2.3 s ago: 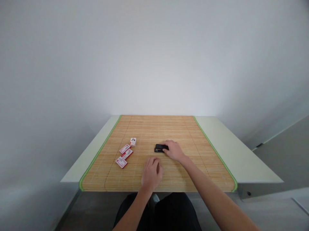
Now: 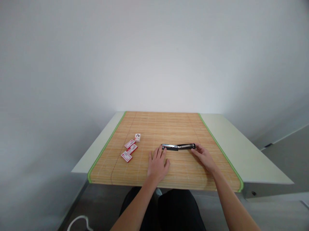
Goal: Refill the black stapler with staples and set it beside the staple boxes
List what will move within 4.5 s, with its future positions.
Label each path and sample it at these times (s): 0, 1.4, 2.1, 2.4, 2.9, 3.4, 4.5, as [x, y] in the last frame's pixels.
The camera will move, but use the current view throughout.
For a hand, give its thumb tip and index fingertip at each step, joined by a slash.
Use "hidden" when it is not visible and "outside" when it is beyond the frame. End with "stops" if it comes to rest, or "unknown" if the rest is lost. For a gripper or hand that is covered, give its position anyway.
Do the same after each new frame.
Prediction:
red and white staple box: [132, 149] [166, 161] [173, 163] stops
left hand: [167, 161]/[168, 149] [162, 165]/[163, 159] [169, 167]/[167, 157] [170, 167]/[169, 159] [168, 167]/[166, 160] [167, 166]/[164, 160] [167, 167]/[164, 160]
right hand: [193, 150]/[192, 145] [188, 162]/[188, 162] [183, 167]/[181, 165] [180, 167]/[179, 165] [182, 167]/[179, 160] [178, 161]/[176, 157] [182, 160]/[180, 160]

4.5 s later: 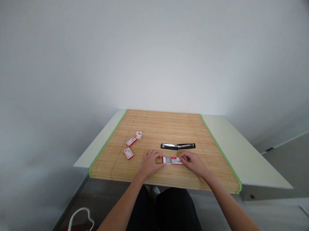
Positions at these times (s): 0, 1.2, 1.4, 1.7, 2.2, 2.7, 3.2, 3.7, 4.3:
left hand: [166, 165]/[164, 158] [171, 166]/[169, 157] [170, 163]/[167, 155] [161, 150]/[161, 142] [164, 151]/[166, 146] [164, 156]/[166, 150] stops
right hand: [182, 159]/[180, 159] [174, 164]/[173, 159] [171, 162]/[170, 156] [168, 162]/[167, 159] [169, 155]/[169, 154] [169, 152]/[169, 151] [169, 153]/[168, 152] [173, 156]/[172, 155] [193, 154]/[195, 142]

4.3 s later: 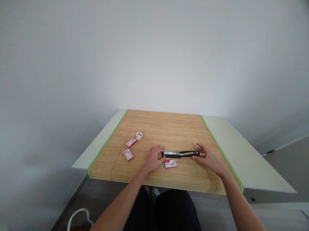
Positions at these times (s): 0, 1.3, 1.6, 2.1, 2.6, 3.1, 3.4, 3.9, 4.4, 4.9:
black stapler: [181, 154] [178, 154] [181, 155] [181, 156] [174, 158] stops
red and white staple box: [170, 164] [170, 164] [169, 162] [164, 159] [167, 160] [167, 162] [168, 162] [168, 162] [168, 162] hidden
red and white staple box: [128, 155] [128, 155] [128, 155] [128, 155] [128, 155] [128, 155] [128, 155] [129, 155] [166, 161] [169, 161]
left hand: [164, 158]/[166, 152] [165, 159]/[168, 151] [170, 168]/[173, 159] [167, 165]/[166, 153] [169, 169]/[168, 156] [171, 171]/[169, 157] [172, 173]/[168, 151] [132, 158]/[128, 148] [169, 170]/[170, 154] [174, 171]/[173, 156]
right hand: [194, 156]/[196, 143] [180, 156]/[178, 149] [183, 156]/[182, 149] [183, 157]/[182, 151] [175, 159]/[173, 155] [175, 158]/[174, 154] [186, 156]/[183, 151] [188, 157]/[185, 154] [180, 162]/[179, 155] [176, 169]/[175, 155]

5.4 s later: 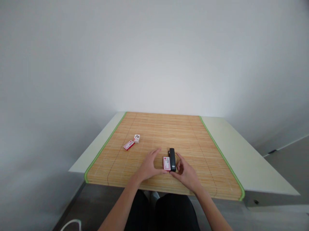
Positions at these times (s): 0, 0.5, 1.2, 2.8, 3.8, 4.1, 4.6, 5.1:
black stapler: [172, 160] [173, 159] [172, 159] [173, 159] [173, 159] [173, 159] [185, 158] [205, 157]
red and white staple box: [129, 145] [130, 147] [155, 155] [167, 162] [169, 162] [169, 162] [181, 161] [201, 160]
small white printed box: [137, 139] [137, 139] [137, 139] hidden [167, 151] [167, 151] [178, 150] [196, 149]
left hand: [165, 171]/[161, 148] [128, 153]/[131, 141] [153, 163]/[156, 149] unknown
right hand: [173, 172]/[177, 153] [173, 171]/[177, 153] [173, 171]/[176, 155] [172, 173]/[176, 153] [172, 171]/[175, 154] [172, 171]/[174, 154] [184, 170]/[185, 154] [206, 167]/[204, 153]

